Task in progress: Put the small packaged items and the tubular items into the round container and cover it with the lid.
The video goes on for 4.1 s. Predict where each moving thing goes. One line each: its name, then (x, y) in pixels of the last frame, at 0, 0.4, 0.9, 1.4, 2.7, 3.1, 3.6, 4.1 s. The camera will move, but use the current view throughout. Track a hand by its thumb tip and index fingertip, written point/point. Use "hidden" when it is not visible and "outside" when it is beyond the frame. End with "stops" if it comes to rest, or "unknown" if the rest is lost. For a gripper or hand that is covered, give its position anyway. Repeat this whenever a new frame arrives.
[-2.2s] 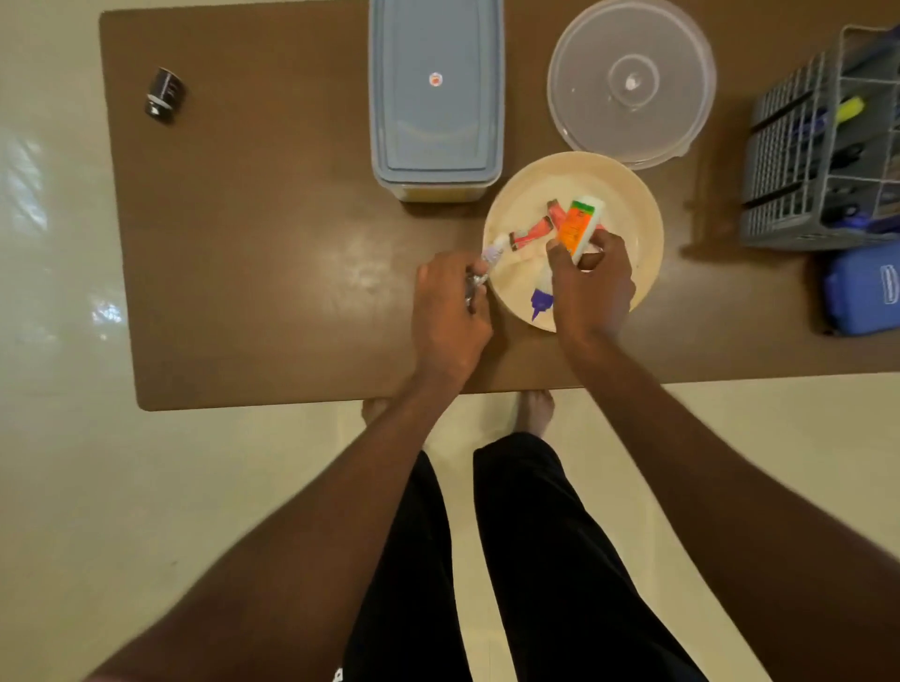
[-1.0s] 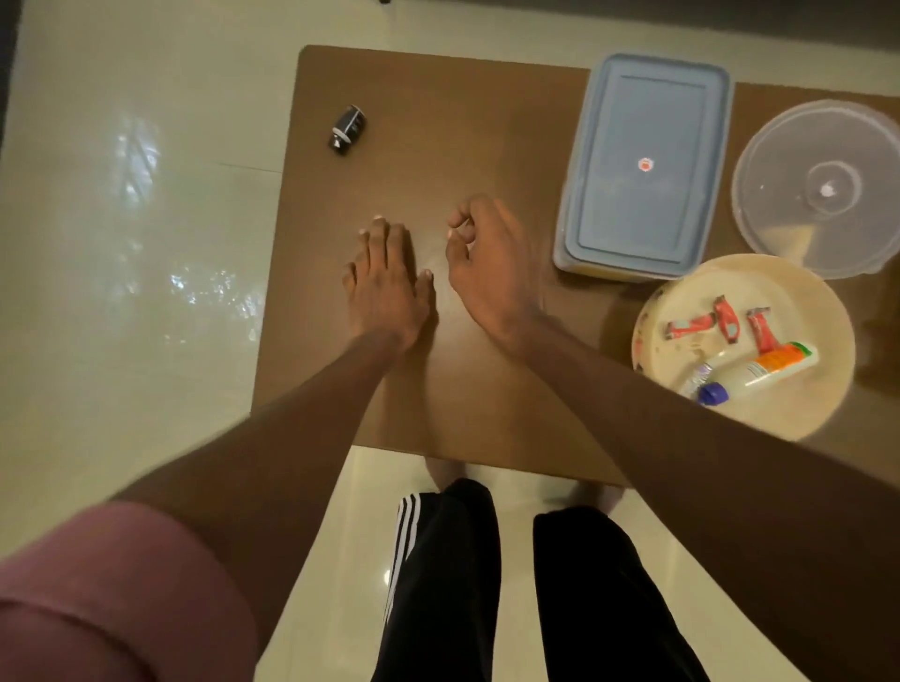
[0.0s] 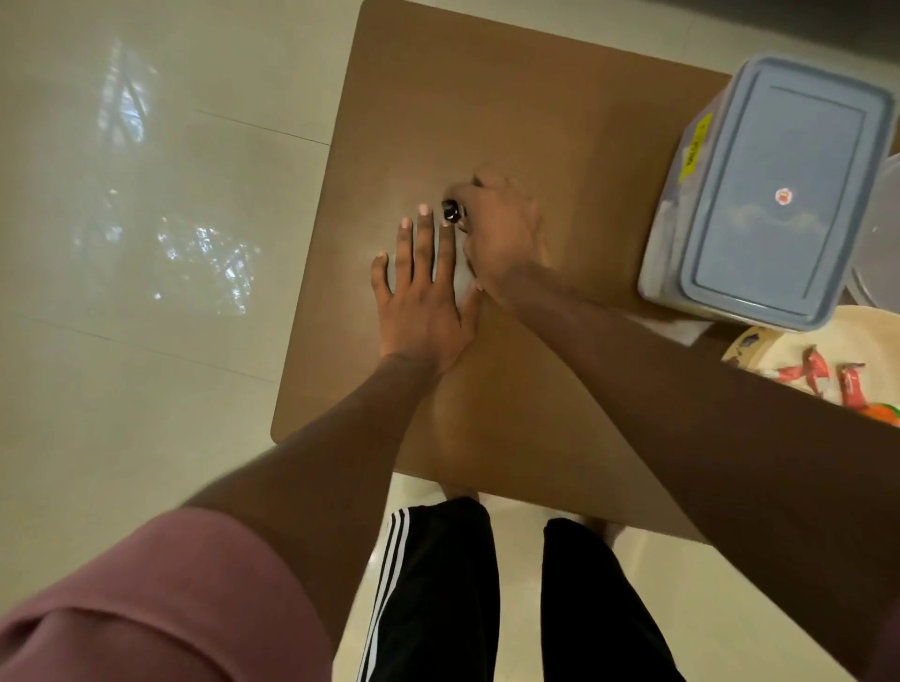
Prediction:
small black packaged item: (454, 212) (583, 305) outside (845, 501) stops
clear round lid: (883, 236) (883, 236) (883, 236) (883, 236) outside (808, 415) (763, 427) (751, 417)
left hand: (472, 279)/(434, 226) (542, 327)/(515, 295) (756, 428)/(729, 389) (784, 428)/(769, 387) outside (842, 433)/(847, 374) (758, 427)/(742, 401) (739, 414)/(726, 380)
right hand: (485, 225)/(459, 213) (584, 319)/(590, 298) outside outside outside outside outside outside

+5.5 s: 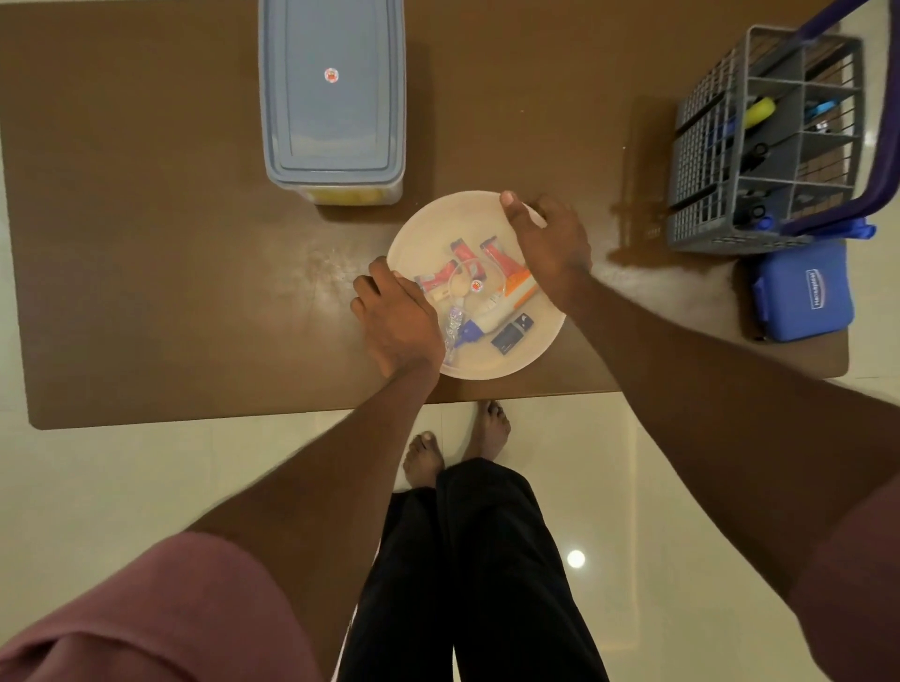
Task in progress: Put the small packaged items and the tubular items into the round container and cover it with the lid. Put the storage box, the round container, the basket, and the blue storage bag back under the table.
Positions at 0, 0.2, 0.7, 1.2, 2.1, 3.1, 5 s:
white glue bottle with blue cap: (499, 308) (499, 308) (501, 308) (517, 295) (465, 334) (423, 496) (379, 321)
small silver tube: (454, 330) (454, 330) (451, 335) (456, 305) (406, 326) (379, 495) hidden
small black packaged item: (512, 333) (512, 333) (510, 340) (513, 328) (442, 364) (409, 525) hidden
clear round lid: (477, 284) (476, 286) (478, 287) (500, 267) (464, 313) (414, 487) (379, 303)
round cream container: (477, 287) (477, 287) (478, 289) (501, 268) (466, 315) (416, 484) (381, 312)
storage box with blue-gray lid: (333, 91) (333, 91) (333, 91) (327, 98) (275, 306) (286, 511) (279, 320)
left hand: (405, 274)/(384, 265) (406, 275)/(383, 261) (332, 229)/(323, 246) (298, 179)/(286, 192) (263, 372)/(269, 357) (258, 554)/(269, 530) (229, 349)/(233, 339)
right hand: (512, 191)/(520, 208) (527, 233)/(544, 232) (519, 273)/(558, 285) (564, 303)/(566, 305) (476, 368)/(477, 352) (434, 528)/(440, 503) (410, 321)/(426, 318)

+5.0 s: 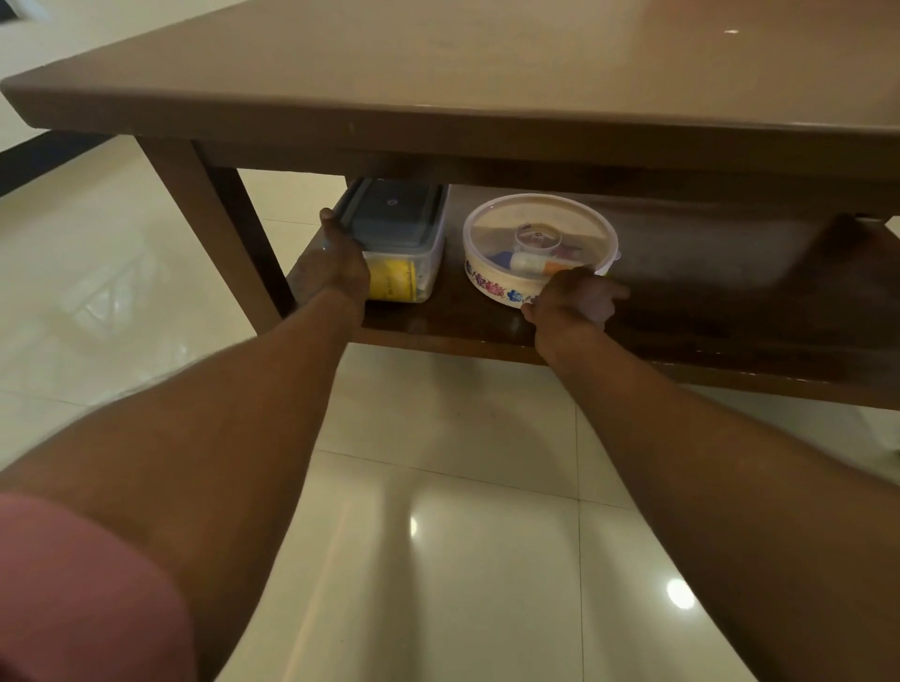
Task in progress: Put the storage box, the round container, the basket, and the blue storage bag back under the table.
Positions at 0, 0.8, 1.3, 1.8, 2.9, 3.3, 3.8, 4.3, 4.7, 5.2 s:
clear round lid: (540, 236) (576, 243) stops
round cream container: (539, 256) (566, 261) stops
gray basket with purple handle: outside outside outside outside outside outside outside (670, 445) (642, 394) (681, 391)
blue zippered storage bag: outside outside outside outside outside outside outside outside (840, 337) (824, 308)
left hand: (322, 215)/(321, 253) outside/(740, 101) unknown
right hand: (584, 266)/(601, 285) outside unknown

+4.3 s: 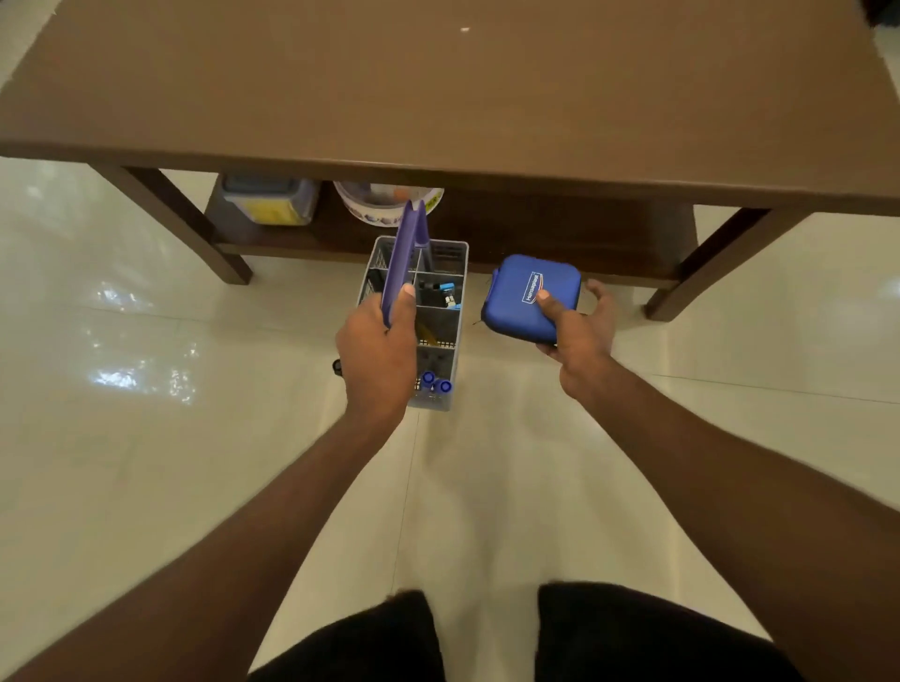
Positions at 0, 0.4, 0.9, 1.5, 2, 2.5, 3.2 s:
gray basket with purple handle: (412, 321) (449, 293) (466, 297) (477, 254) (482, 240) (482, 222) (495, 184)
blue zippered storage bag: (532, 298) (541, 245) (551, 220) (557, 220) (559, 210) (559, 207) (563, 193)
left hand: (405, 288)/(404, 314) (440, 243)/(441, 261) (461, 252)/(464, 274) (486, 205)/(484, 218) (528, 200)/(498, 191) (498, 260)/(449, 213) (500, 212)/(455, 165)
right hand: (540, 296)/(583, 286) (543, 250)/(571, 245) (556, 225)/(580, 223) (557, 226)/(582, 221) (559, 222)/(580, 223) (559, 215)/(581, 218) (570, 205)/(594, 217)

